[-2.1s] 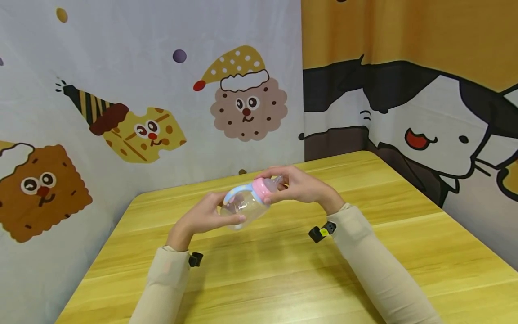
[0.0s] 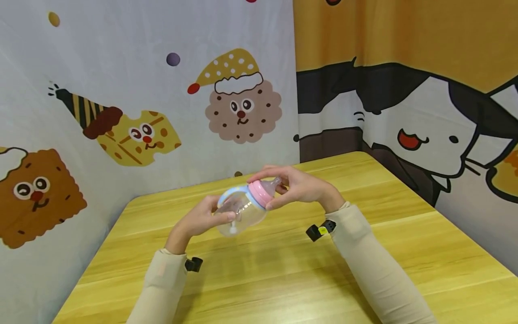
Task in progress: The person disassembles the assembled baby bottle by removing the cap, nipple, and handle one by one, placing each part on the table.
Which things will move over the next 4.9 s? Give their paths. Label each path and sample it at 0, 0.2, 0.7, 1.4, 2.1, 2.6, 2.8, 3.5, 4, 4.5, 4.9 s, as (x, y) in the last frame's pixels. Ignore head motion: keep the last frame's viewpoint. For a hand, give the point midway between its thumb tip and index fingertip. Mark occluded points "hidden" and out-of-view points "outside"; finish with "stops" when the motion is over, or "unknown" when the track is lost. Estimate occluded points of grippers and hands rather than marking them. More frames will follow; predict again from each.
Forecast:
right hand: (259, 196) (260, 196) (263, 197) (261, 168) (260, 189) (259, 191) (260, 191) (259, 195) (259, 196) (259, 195) (261, 192)

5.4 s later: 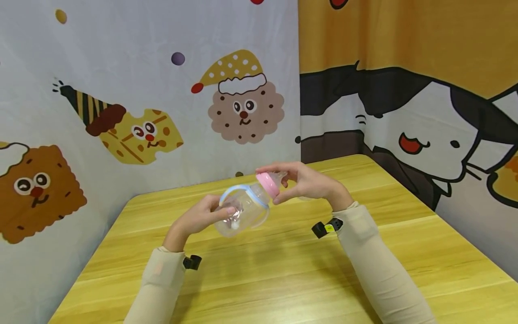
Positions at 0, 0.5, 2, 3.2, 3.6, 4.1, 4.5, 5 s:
pink nipple ring with weighted straw: (270, 184) (272, 179) (277, 175) (281, 167) (282, 165) (283, 163) (283, 161) (286, 158)
right hand: (266, 188) (268, 182) (275, 180) (279, 171) (280, 170) (282, 167) (282, 166) (283, 161)

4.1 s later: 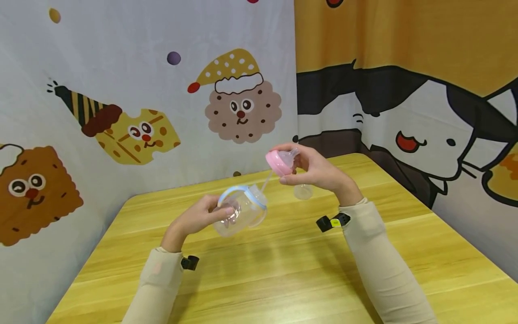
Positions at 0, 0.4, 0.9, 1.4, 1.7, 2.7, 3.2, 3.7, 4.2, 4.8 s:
pink nipple ring with weighted straw: (280, 163) (280, 161) (282, 158) (285, 154) (285, 153) (287, 152) (287, 152) (285, 153) (284, 154) (282, 157)
right hand: (279, 166) (278, 166) (280, 161) (283, 158) (283, 157) (286, 155) (285, 156) (283, 156) (283, 158) (281, 160)

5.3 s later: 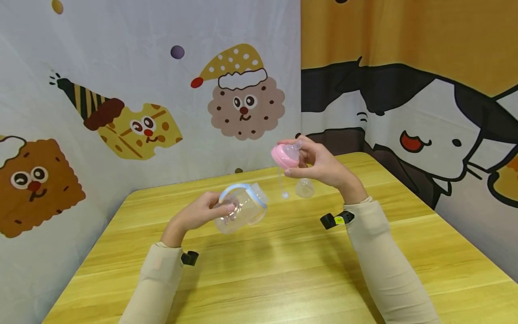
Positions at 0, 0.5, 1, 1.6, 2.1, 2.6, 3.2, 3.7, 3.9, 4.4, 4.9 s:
clear baby bottle with blue handles: (241, 208) (240, 207) (239, 207) (228, 206) (225, 210) stops
pink nipple ring with weighted straw: (286, 157) (286, 157) (286, 160) (283, 168) (287, 172) (287, 172) (293, 179) (291, 187) (290, 187) (285, 182) (284, 179)
left hand: (238, 211) (237, 210) (237, 209) (224, 210) (220, 214) stops
right hand: (285, 160) (286, 160) (285, 163) (283, 173) (287, 177) (287, 177) (292, 184) (289, 192) (289, 192) (285, 187) (284, 184)

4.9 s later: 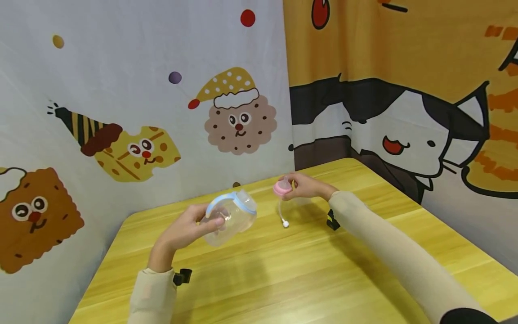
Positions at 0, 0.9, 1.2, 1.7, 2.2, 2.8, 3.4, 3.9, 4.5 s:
clear baby bottle with blue handles: (230, 218) (230, 217) (229, 217) (227, 216) (228, 212) (223, 210) (218, 208) (211, 206) (213, 208)
pink nipple ring with weighted straw: (282, 187) (278, 193) (279, 193) (277, 193) stops
left hand: (225, 222) (227, 221) (226, 221) (224, 218) (223, 216) (220, 214) (215, 212) (207, 211) (210, 213)

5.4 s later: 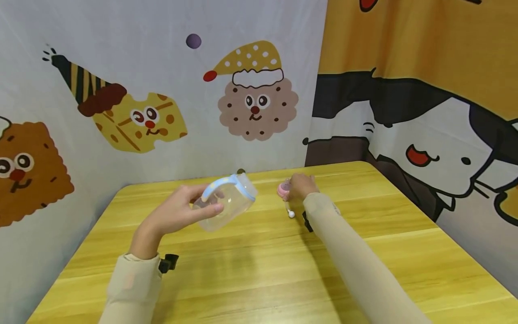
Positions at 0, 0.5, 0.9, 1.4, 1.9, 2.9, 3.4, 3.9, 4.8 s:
right hand: (289, 192) (288, 192) (288, 192) (288, 192) (288, 192) (294, 173) (291, 164) (294, 156) (254, 193)

